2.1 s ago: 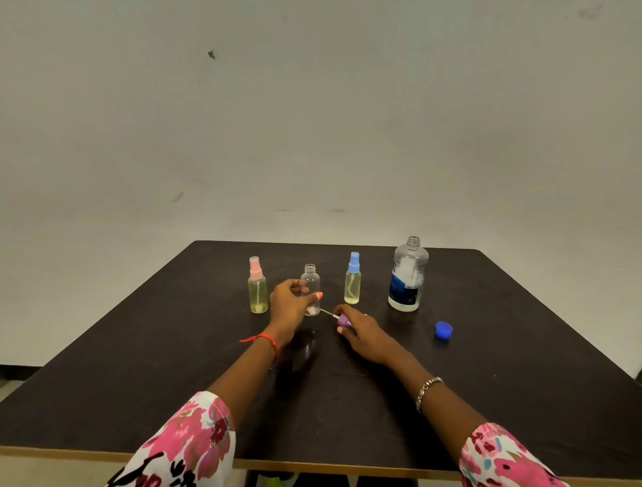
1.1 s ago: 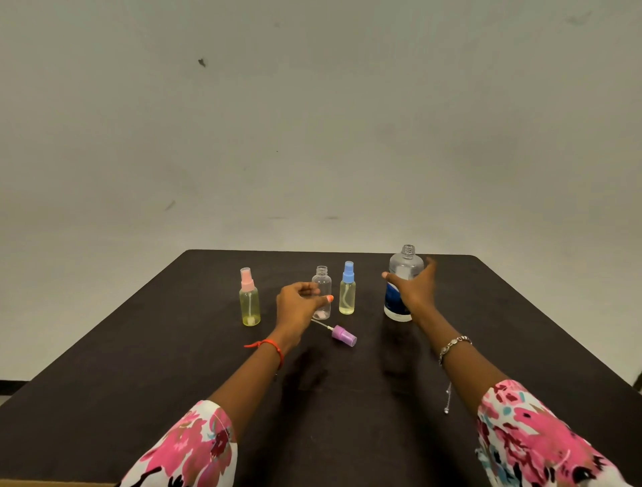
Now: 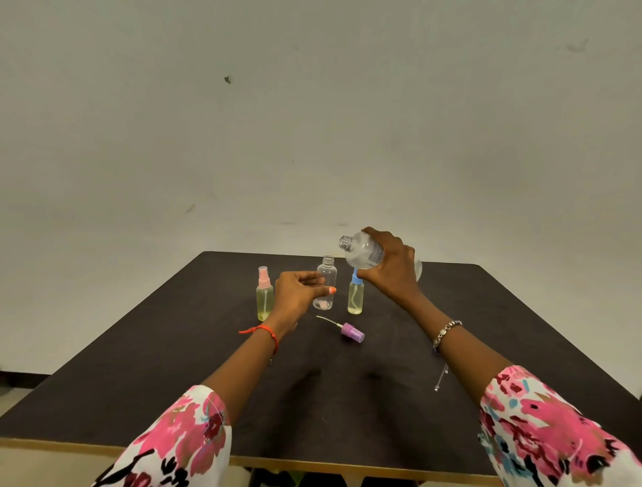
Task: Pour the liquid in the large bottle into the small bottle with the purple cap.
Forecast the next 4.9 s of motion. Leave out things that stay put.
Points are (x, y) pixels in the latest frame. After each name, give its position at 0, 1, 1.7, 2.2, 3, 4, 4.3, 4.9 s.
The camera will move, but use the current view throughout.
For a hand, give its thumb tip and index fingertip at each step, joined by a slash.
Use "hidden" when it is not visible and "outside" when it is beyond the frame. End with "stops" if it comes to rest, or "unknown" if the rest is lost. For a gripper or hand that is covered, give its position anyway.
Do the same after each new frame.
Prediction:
small clear bottle: (325, 284) (328, 287) (330, 288) (330, 289) (334, 290) stops
left hand: (333, 292)/(321, 276) (337, 294)/(326, 279) (338, 296)/(327, 279) (339, 296)/(328, 281) (341, 297)/(330, 281) (340, 300)/(329, 283) stops

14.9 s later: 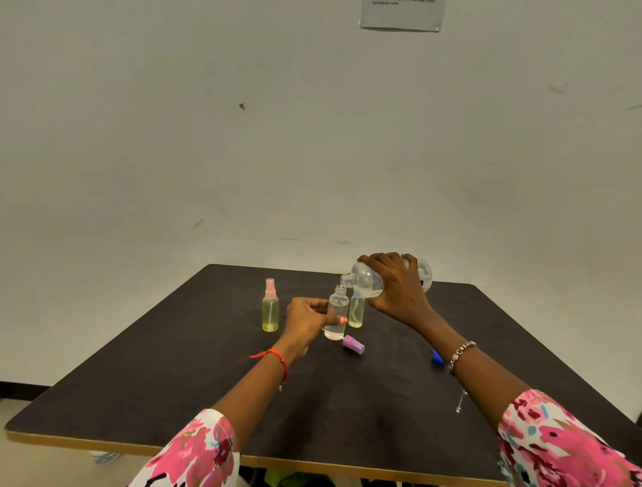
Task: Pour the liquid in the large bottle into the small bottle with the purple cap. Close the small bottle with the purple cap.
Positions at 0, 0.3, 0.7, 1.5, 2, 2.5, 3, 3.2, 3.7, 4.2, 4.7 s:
large clear bottle with blue label: (388, 277) (389, 277) (389, 276) (387, 277) (389, 279) (407, 284) (415, 302) stops
purple spray cap with tube: (352, 344) (352, 344) (352, 344) (352, 344) (352, 344) (352, 344) (352, 344) (352, 344) (352, 344) (361, 318) (377, 251)
right hand: (362, 295)/(360, 263) (362, 295)/(361, 262) (363, 295)/(360, 262) (361, 294)/(358, 262) (362, 296)/(365, 259) (392, 281)/(415, 262) (401, 297)/(425, 286) (402, 299)/(434, 285) (353, 335)/(359, 324) (358, 318)/(358, 312) (374, 254)/(365, 249)

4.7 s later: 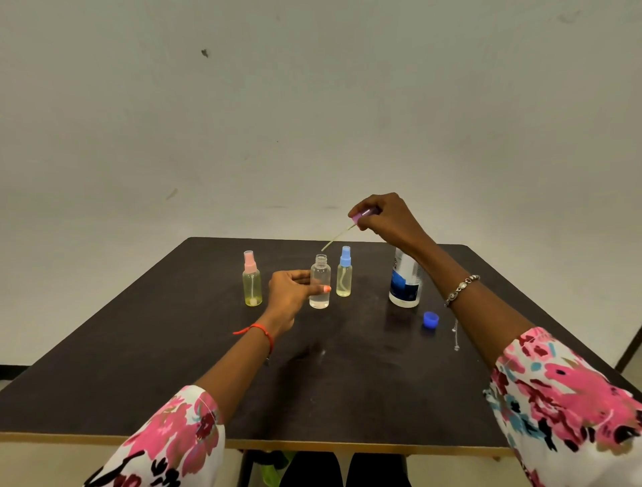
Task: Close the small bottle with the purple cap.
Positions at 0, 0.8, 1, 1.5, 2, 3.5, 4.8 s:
small clear bottle: (320, 282) (330, 288) (328, 291) (326, 291) (323, 290) (307, 286) (292, 262)
purple spray cap with tube: (361, 216) (335, 255) (333, 257) (331, 259) (327, 255) (309, 254) (300, 243)
left hand: (327, 288)/(315, 274) (339, 296)/(328, 279) (337, 297)/(327, 281) (334, 298)/(325, 282) (330, 296)/(322, 279) (315, 290)/(309, 275) (304, 305)/(297, 293)
right hand: (358, 220)/(349, 214) (338, 264)/(327, 253) (327, 268)/(332, 260) (327, 264)/(323, 247) (315, 266)/(319, 242) (298, 272)/(307, 268) (288, 249)/(307, 233)

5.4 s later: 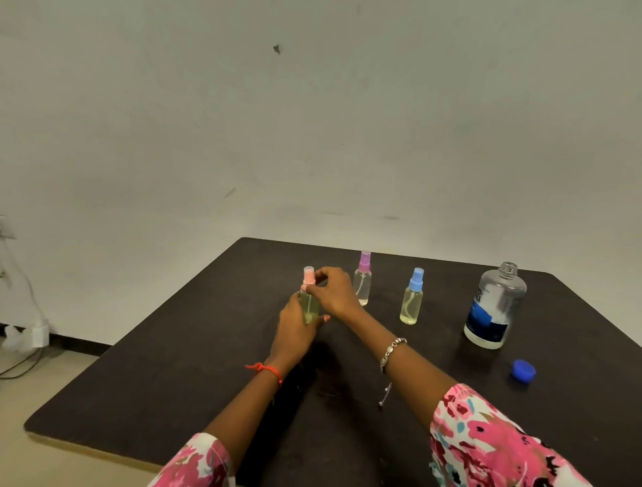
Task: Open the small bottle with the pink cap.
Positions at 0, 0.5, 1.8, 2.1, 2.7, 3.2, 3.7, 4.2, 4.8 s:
small yellowish spray bottle with pink cap: (310, 298) (343, 300) (384, 304) (386, 303) (386, 302) (384, 300) (387, 303) (388, 304) (389, 309)
left hand: (325, 314)/(310, 294) (351, 303)/(344, 298) (391, 306)/(390, 287) (395, 309)/(397, 291) (396, 309)/(392, 287) (397, 308)/(390, 285) (401, 313)/(391, 288) (400, 315)/(389, 289) (401, 320)/(389, 293)
right hand: (304, 285)/(311, 281) (342, 285)/(348, 285) (375, 284)/(386, 289) (390, 286)/(382, 278) (377, 282)/(396, 291) (372, 278)/(391, 279) (381, 287)/(391, 281) (379, 286)/(392, 279) (377, 288)/(385, 277)

